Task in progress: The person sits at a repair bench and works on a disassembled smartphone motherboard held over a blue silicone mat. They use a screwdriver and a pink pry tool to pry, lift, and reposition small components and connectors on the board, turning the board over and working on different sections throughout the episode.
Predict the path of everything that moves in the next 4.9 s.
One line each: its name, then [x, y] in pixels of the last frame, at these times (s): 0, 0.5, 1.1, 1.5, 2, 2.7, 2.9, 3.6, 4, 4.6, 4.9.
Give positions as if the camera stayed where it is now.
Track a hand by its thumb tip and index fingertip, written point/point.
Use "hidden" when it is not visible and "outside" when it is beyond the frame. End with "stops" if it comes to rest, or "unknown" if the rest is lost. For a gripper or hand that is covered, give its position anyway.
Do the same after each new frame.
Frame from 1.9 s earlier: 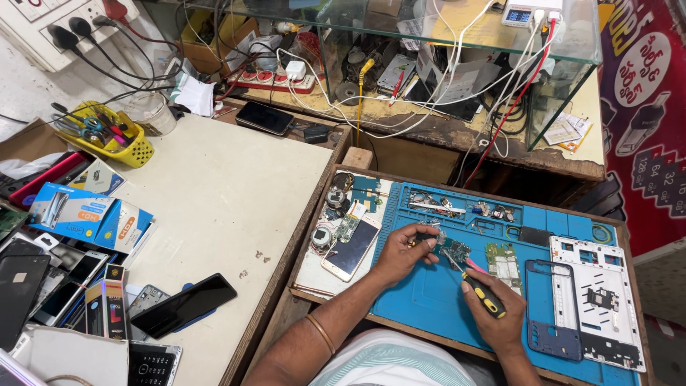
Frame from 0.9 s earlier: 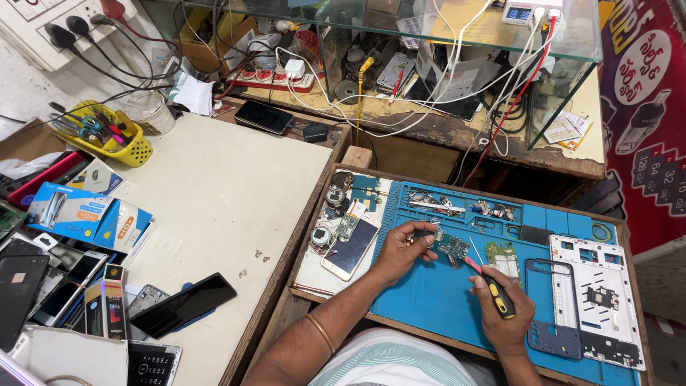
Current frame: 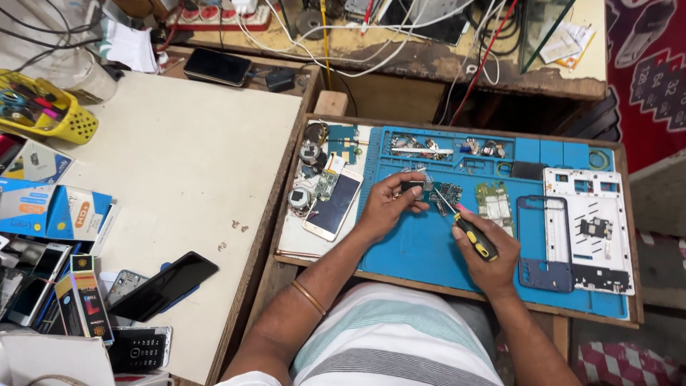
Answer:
yellow and black screwdriver: [468, 229] [472, 234] [487, 221] stops
dark green smartphone motherboard: [436, 192] [436, 195] [447, 219] [447, 218] stops
left hand: [417, 190]/[424, 178] [419, 195]/[425, 180] [431, 222]/[438, 207] [432, 220]/[439, 208] [431, 216]/[438, 204] stops
right hand: [454, 230]/[464, 211] [459, 232]/[467, 218] [468, 226]/[478, 210] stops

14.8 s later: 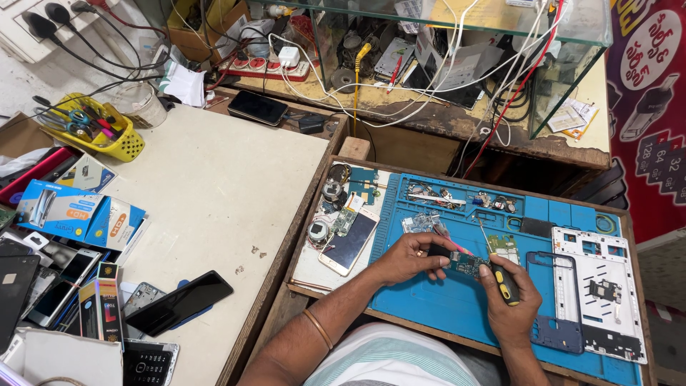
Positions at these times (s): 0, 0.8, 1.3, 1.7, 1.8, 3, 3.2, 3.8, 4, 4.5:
yellow and black screwdriver: [498, 269] [499, 269] [499, 270] [517, 270] [518, 274] [460, 276] [515, 257] [497, 265] [499, 266] [505, 265]
dark green smartphone motherboard: [459, 261] [459, 260] [460, 261] [461, 256] [459, 250] [450, 238] [450, 243] [456, 257] stops
left hand: [445, 261]/[455, 249] [446, 261]/[455, 250] [447, 261]/[456, 249] [444, 256]/[452, 243] [443, 251]/[451, 238] [434, 240]/[438, 227] [435, 240]/[439, 228] [445, 260]/[452, 244] [447, 269]/[453, 246] [447, 258]/[453, 244]
right hand: [483, 271]/[490, 258] [484, 270]/[491, 258] [484, 270]/[490, 258] [500, 267]/[512, 256] [502, 276]/[510, 257] [451, 294]/[449, 274] [494, 259]/[504, 246] [483, 266]/[487, 255] [484, 264]/[489, 255] [489, 264]/[496, 254]

